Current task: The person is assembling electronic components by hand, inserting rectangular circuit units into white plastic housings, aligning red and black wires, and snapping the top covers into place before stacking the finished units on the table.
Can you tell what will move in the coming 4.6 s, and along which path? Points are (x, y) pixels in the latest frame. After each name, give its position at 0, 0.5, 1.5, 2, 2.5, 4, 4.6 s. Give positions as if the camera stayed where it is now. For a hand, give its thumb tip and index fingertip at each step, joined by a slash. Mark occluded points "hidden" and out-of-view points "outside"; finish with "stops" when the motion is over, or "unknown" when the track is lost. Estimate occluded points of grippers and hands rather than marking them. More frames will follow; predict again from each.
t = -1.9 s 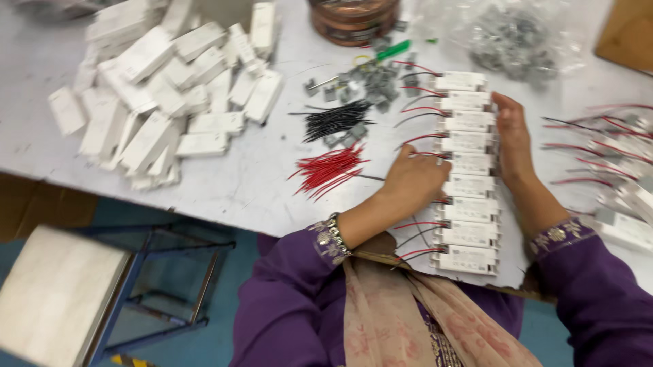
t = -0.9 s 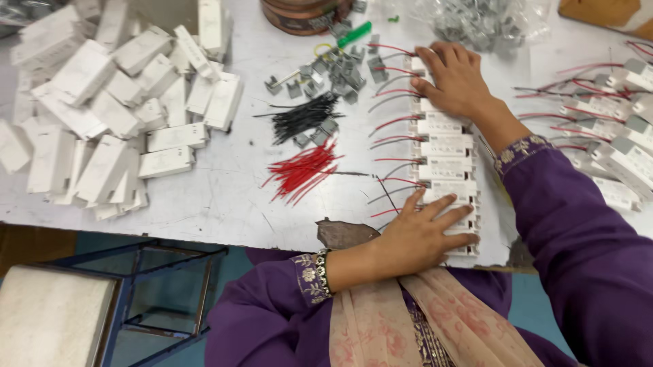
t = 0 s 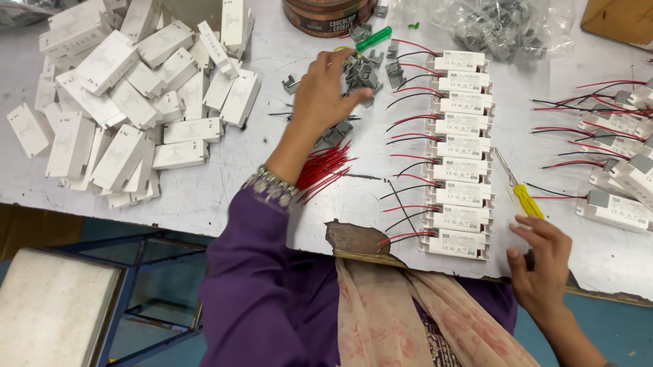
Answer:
handful of grey plastic covers: (361, 74) (375, 72) (360, 172) (364, 218) (422, 240) (410, 224) (406, 226)
left hand: (371, 92)/(349, 50) (400, 92)/(395, 74) (346, 142)/(367, 141) (357, 188)/(372, 190) (441, 240)/(445, 242) (439, 223)/(437, 212) (441, 229)/(438, 224)
right hand: (507, 244)/(514, 227) (499, 253)/(507, 237) (496, 248)/(506, 238) (497, 253)/(507, 242) (469, 245)/(469, 223) (485, 196)/(475, 188) (484, 201)/(481, 182)

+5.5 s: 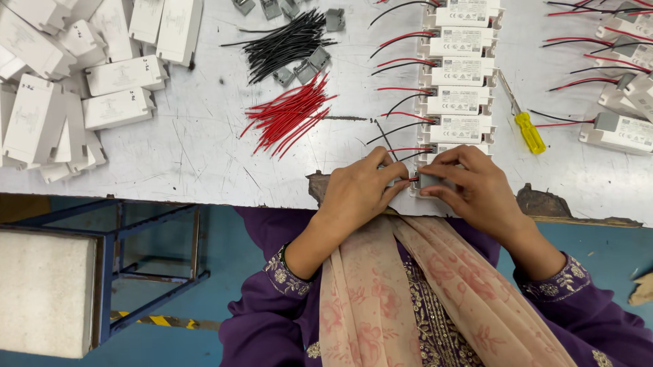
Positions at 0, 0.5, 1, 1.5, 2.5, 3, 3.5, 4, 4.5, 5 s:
white wired driver unit: (441, 185) (432, 190) (440, 185) (444, 176) (459, 172) (538, 106) hidden hidden hidden hidden
handful of grey plastic covers: hidden hidden hidden hidden hidden (374, 181) (358, 190) (387, 177) (387, 179) (384, 196)
grey plastic cover: (430, 180) (427, 188) (432, 176) (443, 179) hidden hidden hidden hidden hidden hidden
grey plastic cover: hidden hidden hidden hidden hidden hidden hidden hidden (403, 187) (432, 169)
left hand: (408, 183)/(404, 174) (412, 188)/(408, 182) (412, 181)/(417, 177) (429, 192)/(423, 163) (419, 183)/(427, 161) (376, 143)/(393, 145) (338, 161)/(363, 148) (372, 151)/(398, 143) (366, 151)/(392, 145) (385, 166)/(394, 172)
right hand: (426, 194)/(424, 169) (425, 200)/(426, 177) (427, 191)/(428, 164) (435, 188)/(444, 157) (426, 176)/(445, 159) (504, 113)/(515, 94) outside (397, 212)/(389, 194) (403, 189)/(400, 165) (440, 172)/(434, 169)

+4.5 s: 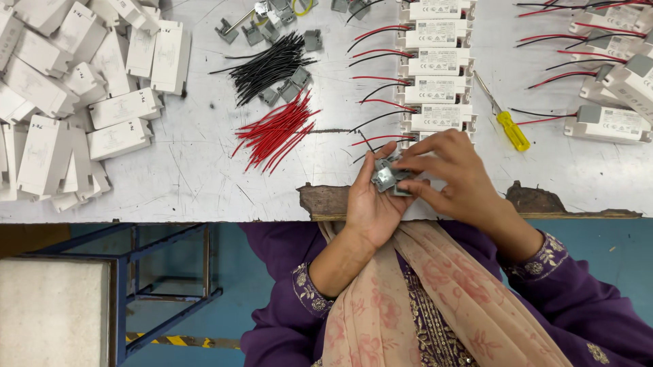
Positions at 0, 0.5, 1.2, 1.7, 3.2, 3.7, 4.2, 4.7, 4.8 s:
white wired driver unit: (431, 142) (431, 142) (431, 142) (440, 152) (435, 177) (431, 168) (429, 160) stops
handful of grey plastic covers: (388, 177) (385, 195) (395, 173) (391, 156) (381, 165) (381, 165) (388, 169) hidden hidden
grey plastic cover: (403, 186) (429, 166) (432, 169) (438, 138) (413, 171) (417, 165) (420, 168) hidden hidden
left hand: (365, 151)/(391, 144) (384, 165)/(394, 171) (419, 166)/(422, 168) (410, 148)/(402, 144) (405, 176)/(395, 173) (407, 172)/(399, 169) (414, 184)/(404, 158) (414, 177)/(404, 159) (414, 175)/(404, 161)
right hand: (403, 187)/(398, 164) (439, 169)/(432, 166) (431, 176)/(440, 151) (433, 151)/(435, 127) (420, 185)/(421, 170) (414, 180)/(405, 152) (418, 168)/(417, 147) stops

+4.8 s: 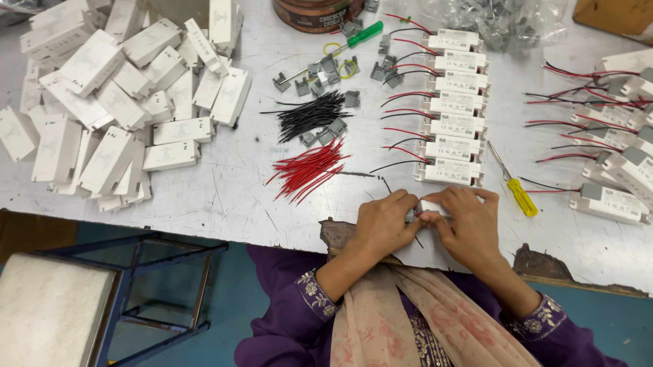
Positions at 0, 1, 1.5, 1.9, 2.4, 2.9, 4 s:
white wired driver unit: (437, 208) (588, 112) (529, 127) stops
handful of grey plastic covers: hidden (392, 200) (398, 205) (408, 223) (413, 220) (414, 226) hidden
grey plastic cover: hidden (603, 89) (528, 101) stops
grey plastic cover: hidden hidden hidden hidden (423, 207) (426, 215) (465, 143)
left hand: (424, 220)/(416, 206) (399, 175)/(413, 183) (393, 173)/(423, 183) (411, 192)/(430, 197) (412, 186)/(431, 205) (417, 194)/(437, 201) (446, 152)/(438, 149)
right hand: (424, 214)/(428, 198) (626, 97)/(625, 95) (444, 195)/(443, 175) (421, 213)/(423, 194) (424, 222)/(427, 192) (429, 224)/(429, 201) (466, 148)/(467, 135)

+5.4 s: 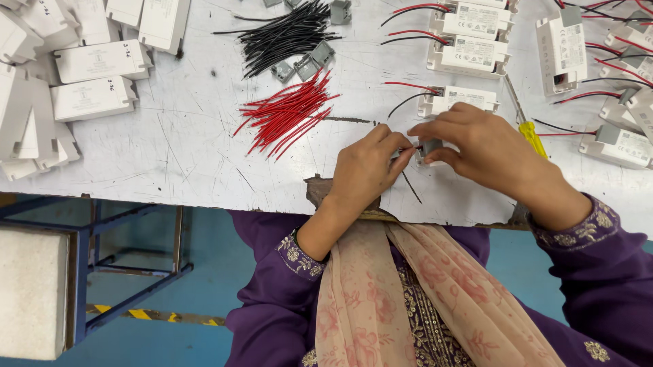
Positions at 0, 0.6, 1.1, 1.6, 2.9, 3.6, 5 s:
white wired driver unit: (444, 152) (440, 154) (444, 154) (439, 145) (444, 149) (444, 166) (515, 145)
handful of grey plastic covers: (396, 154) hidden hidden hidden (404, 146) (381, 149) (369, 233)
grey plastic cover: (431, 148) (430, 148) hidden hidden (437, 156) (430, 173) (521, 148)
left hand: (412, 151)/(406, 148) (413, 154)/(408, 150) (417, 163)/(408, 147) (431, 167)/(414, 137) (425, 158)/(414, 138) (413, 144)/(404, 133) (391, 240)/(386, 236)
right hand: (427, 160)/(415, 132) (422, 158)/(412, 134) (425, 160)/(414, 120) (424, 158)/(432, 128) (427, 159)/(435, 130) (415, 183)/(427, 154) (504, 149)/(510, 124)

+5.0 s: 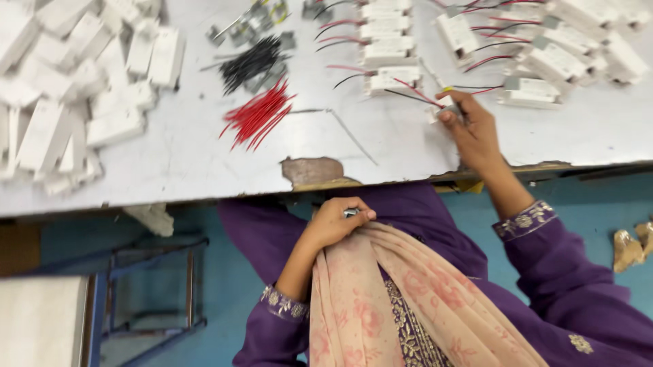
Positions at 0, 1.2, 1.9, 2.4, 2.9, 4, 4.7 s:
white wired driver unit: (449, 110) (431, 121) (422, 119) (421, 118) hidden hidden hidden
white wired driver unit: (394, 81) (394, 81) (394, 81) (394, 81) (394, 81) (394, 81) (427, 122)
white wired driver unit: (388, 51) (388, 51) (388, 51) (388, 51) (388, 51) (388, 51) (424, 100)
white wired driver unit: (386, 29) (386, 29) (386, 29) (386, 29) (386, 29) (405, 23) (416, 77)
white wired driver unit: (386, 9) (386, 9) (386, 9) (386, 9) (386, 9) (397, 1) (406, 53)
white wired driver unit: outside outside outside outside outside outside (402, 30)
white wired driver unit: outside outside outside outside outside outside (399, 11)
handful of grey plastic covers: (351, 213) (410, 145) (411, 139) (408, 145) (405, 151) (417, 152) hidden
grey plastic cover: (455, 112) hidden (426, 119) (431, 104) hidden hidden hidden
left hand: (370, 215)/(368, 216) (438, 144)/(422, 132) (438, 137)/(431, 120) (435, 141)/(421, 134) (433, 149)/(430, 141) (438, 148)/(437, 142) (439, 137)/(430, 116)
right hand: (440, 114)/(443, 97) (427, 113)/(427, 101) (420, 123)/(416, 114) (423, 107)/(419, 101) outside outside (406, 40)/(408, 2)

